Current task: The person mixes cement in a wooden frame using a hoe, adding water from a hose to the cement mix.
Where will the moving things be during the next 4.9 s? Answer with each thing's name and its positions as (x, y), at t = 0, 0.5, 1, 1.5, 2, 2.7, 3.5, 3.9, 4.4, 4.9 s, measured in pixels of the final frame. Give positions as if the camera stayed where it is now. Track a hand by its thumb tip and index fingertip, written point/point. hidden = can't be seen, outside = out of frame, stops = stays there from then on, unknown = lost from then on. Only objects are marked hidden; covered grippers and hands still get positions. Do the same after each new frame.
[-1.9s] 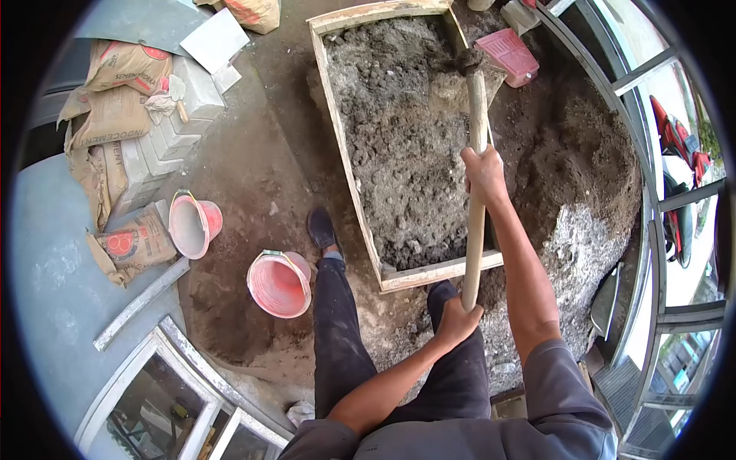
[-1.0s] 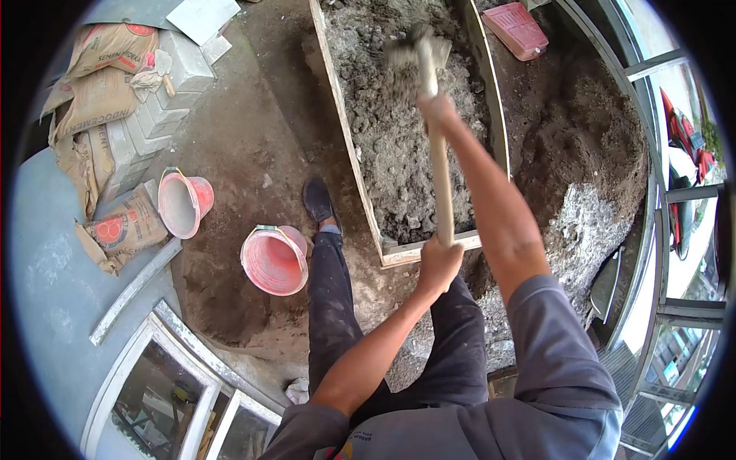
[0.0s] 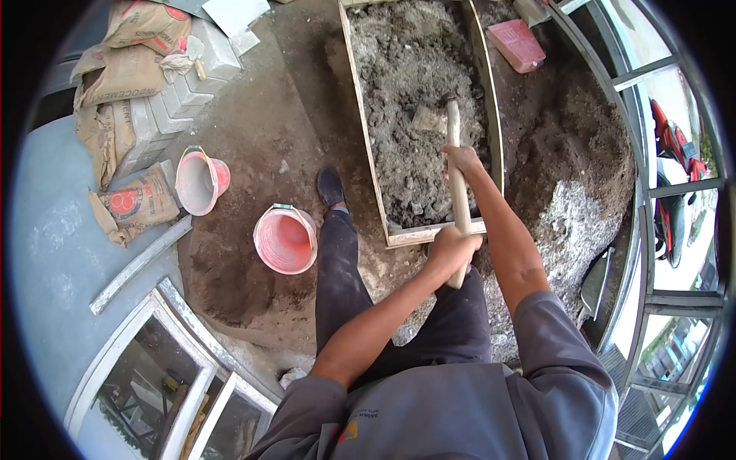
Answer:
wooden-handled hoe: (455, 172) (458, 165) (461, 153) (466, 151) (467, 159) (454, 111) (461, 155) stops
left hand: (476, 241)/(470, 252) (376, 236)/(376, 234) (233, 294)/(239, 299) (185, 276)/(194, 279) (144, 205)/(154, 205) (153, 147)/(162, 153) (140, 24)/(145, 28) outside outside unknown
right hand: (443, 147)/(446, 156) (456, 237)/(477, 206) (462, 224)/(476, 221) (474, 234)/(486, 237) (471, 234)/(483, 241) (447, 74)/(457, 84) outside/(305, 0) outside outside outside

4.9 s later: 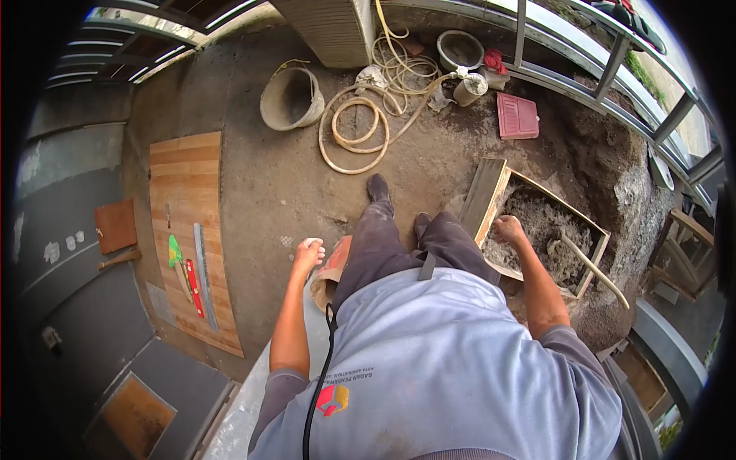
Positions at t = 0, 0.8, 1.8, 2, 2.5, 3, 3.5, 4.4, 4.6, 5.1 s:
beige water hose: (358, 140) (357, 147) (363, 143) (362, 136) (399, 119) (434, 141) (443, 160) (458, 164) (464, 167) (463, 169)
left hand: (318, 240)/(321, 242) (392, 98)/(391, 96) (435, 92)/(427, 87) (457, 96)/(450, 94) (516, 145)/(507, 142) (439, 213)/(443, 198) (370, 143)/(360, 142) (391, 134)/(380, 135) (397, 148)/(386, 150) (409, 155)/(395, 153)
right hand: (496, 221)/(494, 226) (454, 70)/(468, 74) (457, 73)/(459, 71) (477, 70)/(480, 61) (482, 131)/(474, 133) (550, 232)/(545, 232) (567, 296)/(562, 297) (593, 292)/(590, 294) (597, 293)/(594, 295) (598, 303)/(595, 304)

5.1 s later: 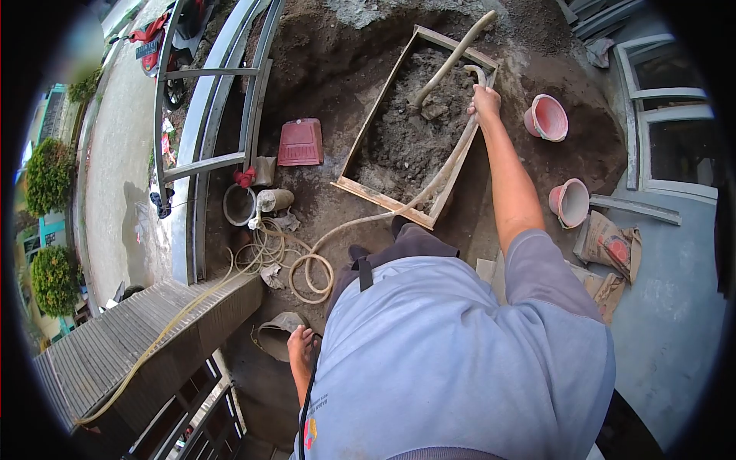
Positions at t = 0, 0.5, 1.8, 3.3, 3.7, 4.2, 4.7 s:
beige water hose: (338, 228) (348, 222) (345, 222) (354, 210) (360, 214) (364, 218) (359, 236)
left hand: (300, 326)/(303, 326) (308, 330)/(309, 328) (317, 338)/(321, 337) (311, 326)/(317, 326) (310, 323)/(314, 324) (316, 325)/(320, 326) (301, 325)/(305, 325)
right hand: (474, 86)/(475, 91) (503, 62)/(503, 66) (464, 37)/(463, 44) (490, 61)/(491, 65) (509, 60)/(510, 64) (507, 105)/(509, 109) (491, 163)/(490, 164)

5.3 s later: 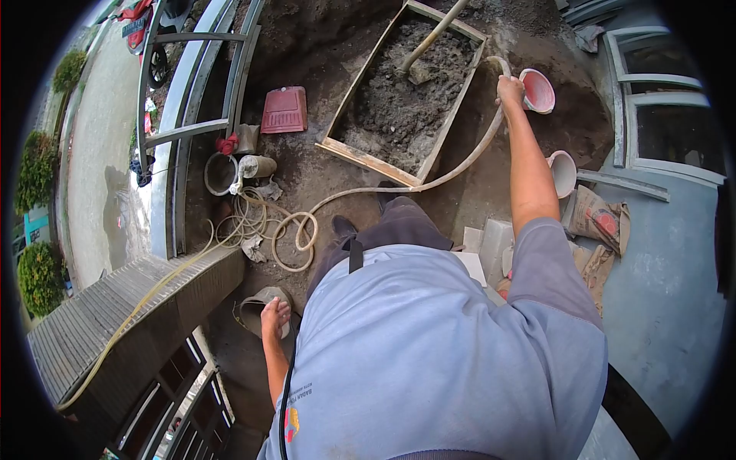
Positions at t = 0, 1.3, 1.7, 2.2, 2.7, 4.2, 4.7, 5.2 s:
beige water hose: (343, 193) (317, 199) (317, 202) (319, 204) (330, 198) (326, 189) (331, 187) (342, 177)
left hand: (276, 297)/(281, 298) (285, 303)/(290, 303) (281, 302)/(286, 302) (271, 299)/(276, 299) (268, 285)/(271, 286) (286, 288)/(290, 289) (286, 288)/(289, 290) (289, 282)/(292, 284)
right hand: (501, 74)/(500, 82) (379, 120)/(380, 123) (397, 139)/(400, 144) (430, 165)/(432, 172) (457, 143)/(460, 145) (382, 121)/(386, 120) (381, 106)/(384, 105) (425, 66)/(426, 70)

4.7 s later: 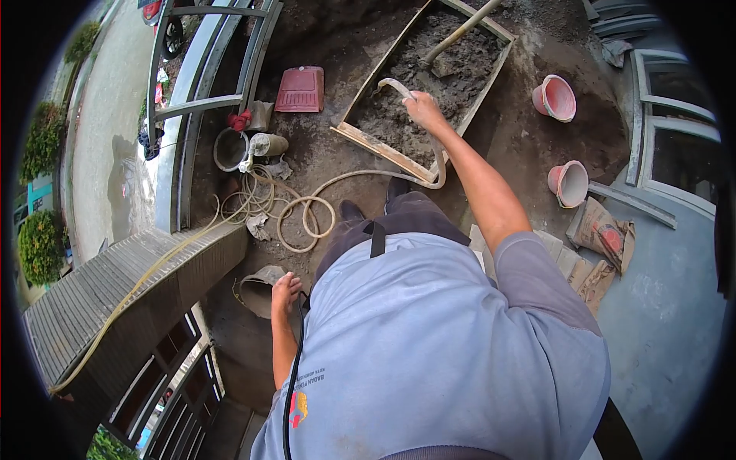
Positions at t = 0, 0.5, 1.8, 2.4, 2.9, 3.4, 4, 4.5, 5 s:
beige water hose: (345, 176) (357, 167) (374, 163) (378, 159) (377, 154) (363, 161) (367, 154) (372, 160) (374, 166)
left hand: (290, 274)/(293, 275) (294, 267)/(296, 269) (300, 258)/(302, 262) (305, 259)/(309, 262) (302, 247)/(303, 250) (312, 262)/(312, 265) (312, 250)/(314, 254) (310, 253)/(312, 257) (312, 257)/(313, 261)
right hand: (403, 99)/(407, 98) (453, 63)/(453, 67) (529, 32)/(526, 37) (544, 42)/(540, 48) (492, 18)/(492, 27) outside/(495, 4) (469, 20)/(468, 28) (511, 43)/(510, 51) (503, 97)/(504, 106)

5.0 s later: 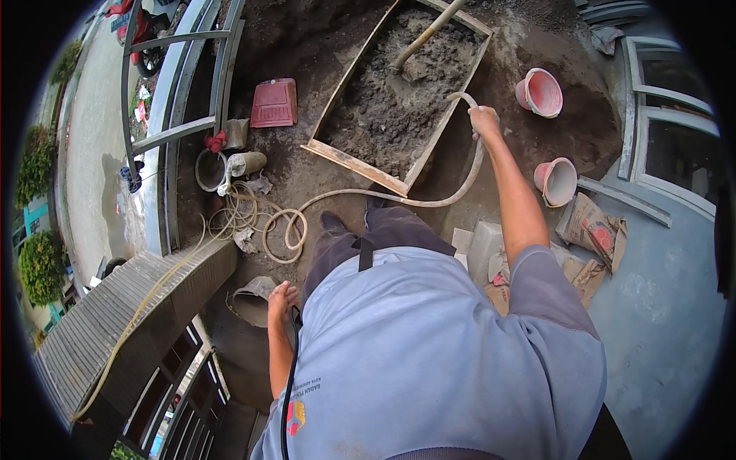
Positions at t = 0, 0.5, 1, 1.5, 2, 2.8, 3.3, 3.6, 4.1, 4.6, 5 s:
beige water hose: (336, 193) (335, 198) (326, 195) (321, 199) (320, 201) (328, 200) (336, 198) (333, 196) (330, 193) (321, 191) (321, 191)
right hand: (470, 108)/(471, 118) (500, 70)/(501, 75) (481, 36)/(479, 43) (388, 69)/(389, 74) (365, 105)/(367, 106) (425, 162)/(428, 168) (485, 81)/(482, 89) (498, 76)/(500, 76) (440, 103)/(439, 108) (449, 15)/(446, 23) outside

